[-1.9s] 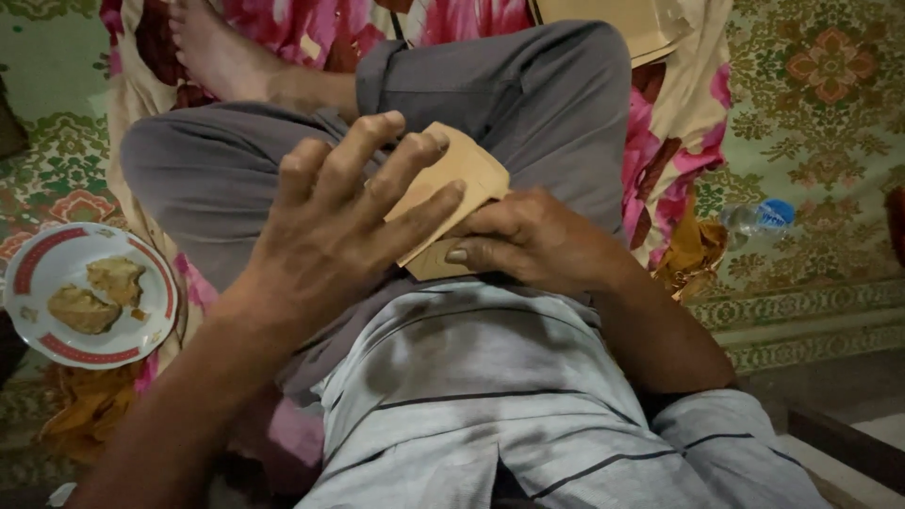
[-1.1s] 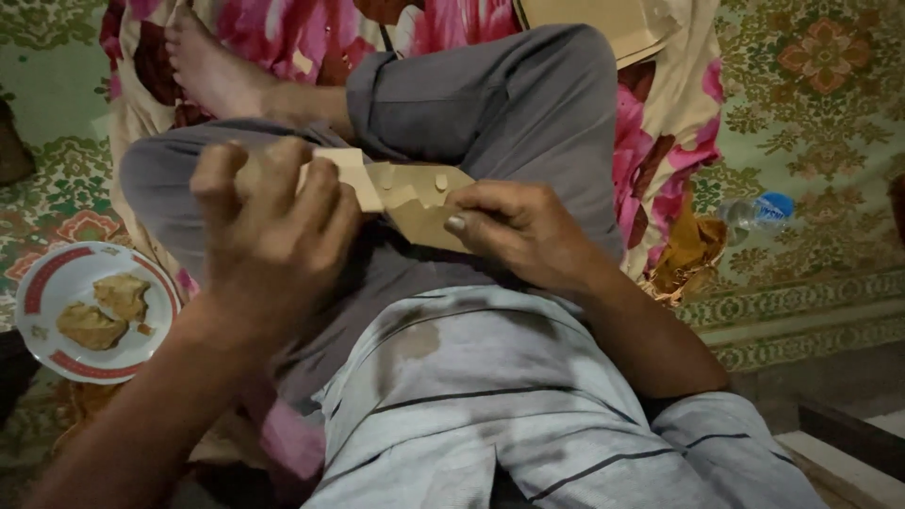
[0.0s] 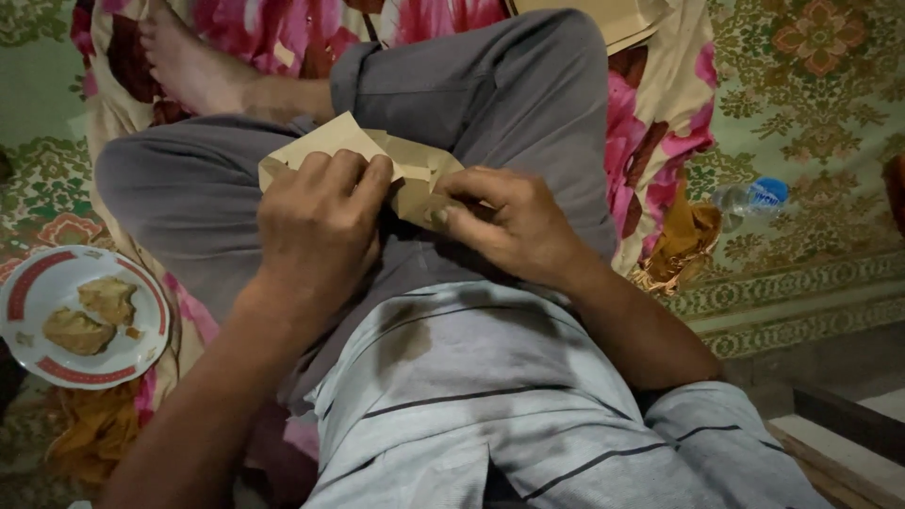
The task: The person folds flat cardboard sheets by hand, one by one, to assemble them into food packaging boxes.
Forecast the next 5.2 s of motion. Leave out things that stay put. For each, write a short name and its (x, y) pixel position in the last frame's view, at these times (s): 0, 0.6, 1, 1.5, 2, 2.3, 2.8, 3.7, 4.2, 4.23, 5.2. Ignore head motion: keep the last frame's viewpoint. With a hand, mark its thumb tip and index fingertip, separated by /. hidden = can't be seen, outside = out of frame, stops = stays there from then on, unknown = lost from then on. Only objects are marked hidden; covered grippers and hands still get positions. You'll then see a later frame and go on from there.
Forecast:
brown cardboard food box: (371, 173) (369, 167) (367, 168) (364, 167) (361, 163) (363, 165) (361, 166) (367, 180) (354, 188) (355, 188) (339, 174)
left hand: (378, 188)/(382, 156) (372, 185)/(388, 151) (370, 182)/(387, 151) (371, 180)/(387, 152) (372, 179)/(390, 134) (384, 187)/(406, 169) (390, 191)/(411, 167) (410, 221)/(412, 199) (384, 273)/(394, 255) (383, 275)/(393, 257) (395, 273)/(393, 268)
right hand: (448, 219)/(441, 199) (443, 216)/(433, 182) (448, 212)/(433, 178) (446, 204)/(435, 175) (447, 206)/(450, 188) (440, 217)/(447, 211) (442, 232)/(431, 204) (435, 248)/(440, 236) (447, 251)/(442, 243) (448, 252)/(440, 241) (457, 268)/(456, 270)

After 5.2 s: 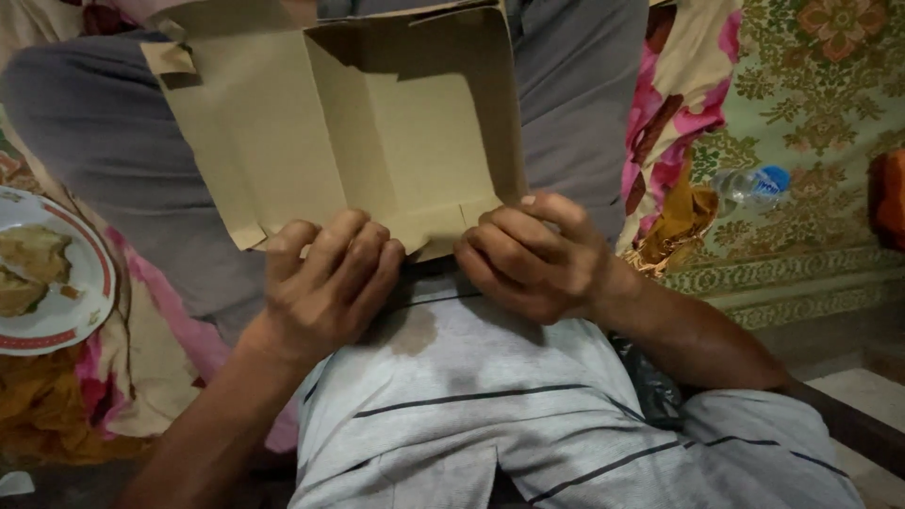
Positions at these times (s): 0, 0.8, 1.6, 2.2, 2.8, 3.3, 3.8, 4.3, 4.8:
brown cardboard food box: (339, 130) (371, 126) (389, 123) (419, 148) (430, 159) (412, 153) (426, 174) (420, 247) (410, 252)
left hand: (399, 252)/(394, 244) (398, 171)/(401, 186) (433, 186)/(443, 158) (398, 216)/(434, 174) (401, 157)/(438, 106) (389, 191)/(414, 148) (387, 192)/(420, 147) (412, 266)/(441, 244) (397, 245)/(407, 244)
right hand: (468, 250)/(464, 250) (485, 201)/(486, 209) (436, 194)/(439, 186) (490, 222)/(501, 209) (482, 217)/(504, 206) (475, 220)/(501, 211) (498, 237)/(503, 222) (512, 265)/(500, 252) (476, 257)/(471, 231)

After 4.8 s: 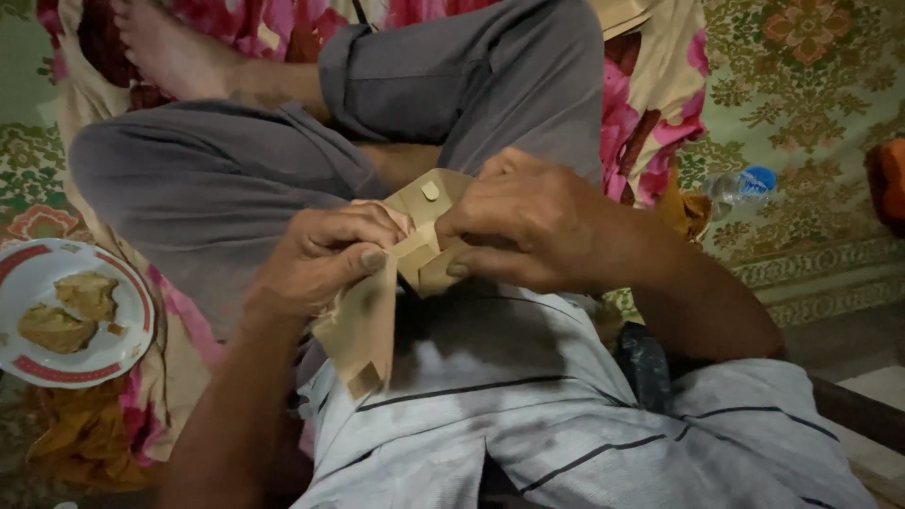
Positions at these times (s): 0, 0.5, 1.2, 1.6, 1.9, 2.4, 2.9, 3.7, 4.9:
left hand: (386, 260)/(395, 258) (376, 246)/(385, 255) (382, 252)/(393, 252) (396, 282)/(398, 268) (394, 261)/(397, 260) (392, 263)/(402, 260) (416, 263)/(426, 275) (411, 258)/(419, 280) (399, 262)/(401, 290)
right hand: (456, 263)/(448, 240) (449, 259)/(439, 246) (443, 255)/(447, 261) (453, 275)/(444, 270) (461, 279)/(454, 273) (466, 293)/(459, 284) (462, 295)/(452, 292) (458, 299)/(442, 293) (443, 287)/(433, 278)

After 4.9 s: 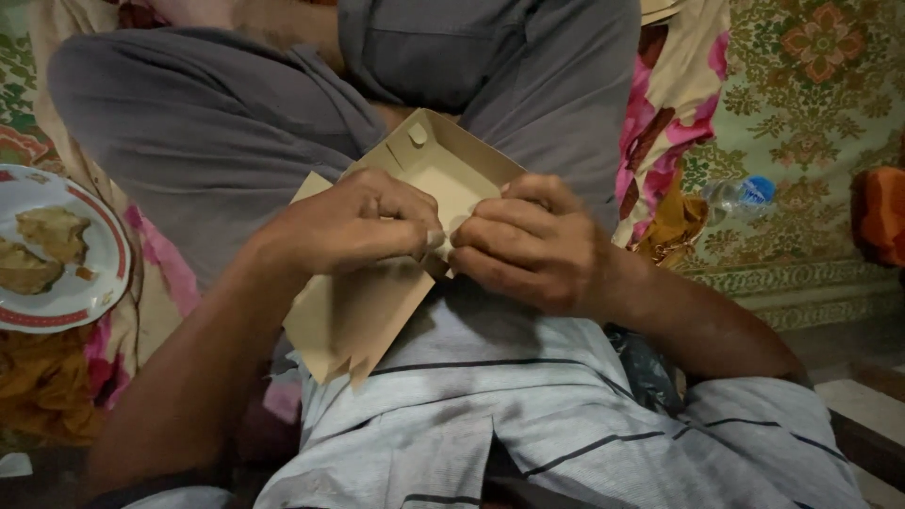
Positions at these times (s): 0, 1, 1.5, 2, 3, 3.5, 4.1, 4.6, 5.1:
brown cardboard food box: (407, 236) (422, 230) (423, 228) (416, 229) (409, 225) (401, 222) (394, 219) stops
left hand: (415, 237)/(414, 267) (432, 220)/(420, 252) (430, 223)/(427, 246) (423, 246)/(427, 247) (434, 249)/(438, 257) (426, 263)/(443, 271) (412, 272)/(435, 265) (414, 256)/(420, 250) (293, 152)/(301, 148)
right hand: (465, 267)/(452, 258) (480, 265)/(470, 265) (479, 263)/(465, 255) (473, 257)/(458, 248) (455, 246)/(452, 232) (462, 262)/(448, 232) (472, 267)/(467, 256) (473, 246)/(458, 229) (464, 269)/(444, 258)

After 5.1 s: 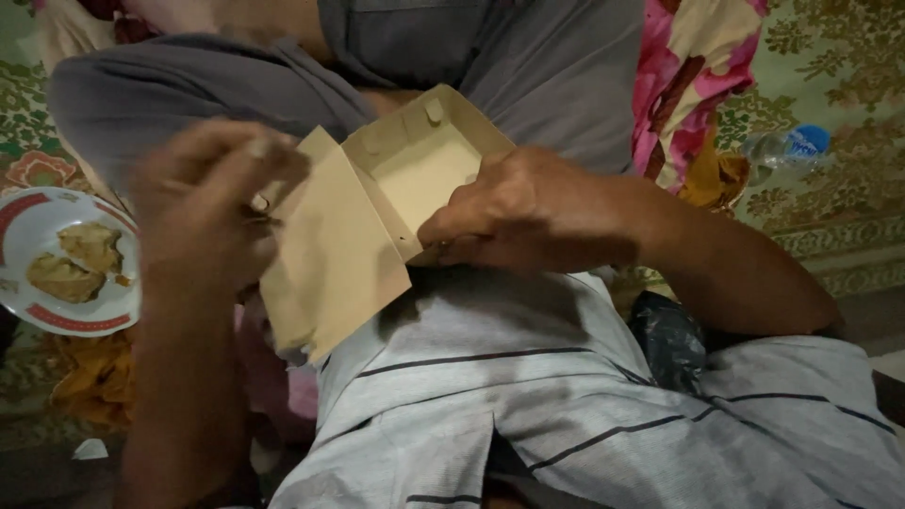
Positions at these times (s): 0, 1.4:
brown cardboard food box: (375, 209) (368, 103)
left hand: (272, 155)/(280, 149) (275, 133)/(271, 79)
right hand: (455, 260)/(432, 250) (454, 101)/(424, 90)

